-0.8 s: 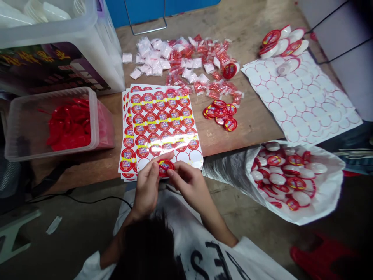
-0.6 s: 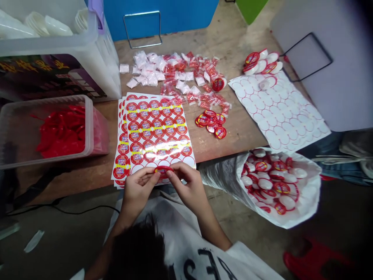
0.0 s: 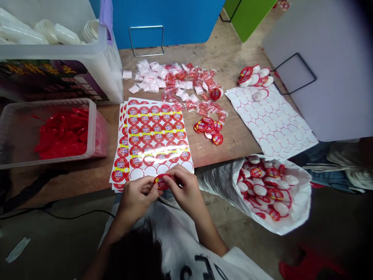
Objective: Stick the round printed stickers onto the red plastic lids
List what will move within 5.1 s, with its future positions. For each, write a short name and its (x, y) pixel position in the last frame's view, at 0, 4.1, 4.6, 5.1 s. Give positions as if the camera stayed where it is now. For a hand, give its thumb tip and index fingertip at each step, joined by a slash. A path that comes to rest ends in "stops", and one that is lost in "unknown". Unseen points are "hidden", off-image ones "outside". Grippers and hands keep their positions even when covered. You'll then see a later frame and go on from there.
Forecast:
plain red plastic lid: hidden hidden (155, 155) (164, 155)
sheet of round red stickers: (159, 142) (159, 142) (149, 152) (143, 161)
round printed red sticker: (185, 155) (185, 155) (175, 161) (171, 164)
right hand: (164, 176)/(164, 181) (196, 164)/(196, 165) (177, 166)/(176, 149) (172, 173)/(171, 157)

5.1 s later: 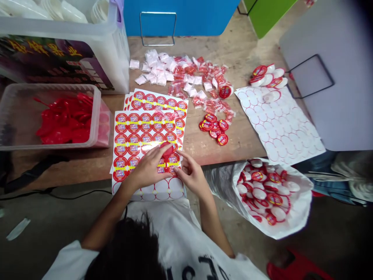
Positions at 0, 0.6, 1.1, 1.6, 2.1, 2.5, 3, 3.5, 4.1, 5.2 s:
round printed red sticker: (174, 159) (173, 161) (174, 161) (173, 162) (174, 165) (171, 162) (171, 162) (171, 163) (172, 163) (188, 163)
left hand: (172, 175)/(172, 146) (173, 175)/(168, 143) (172, 173)/(167, 140) (163, 168)/(165, 140) (164, 168)/(166, 141) (163, 166)/(162, 141) (164, 165)/(162, 140) (164, 165)/(161, 141) (164, 168)/(166, 142) (158, 157)/(165, 149)
right hand: (174, 169)/(174, 153) (172, 169)/(170, 162) (172, 168)/(172, 160) (174, 170)/(170, 168) (173, 168)/(172, 160) (173, 165)/(169, 161) (173, 166)/(168, 167) (174, 166)/(167, 164) (173, 171)/(171, 172) (183, 163)/(185, 163)

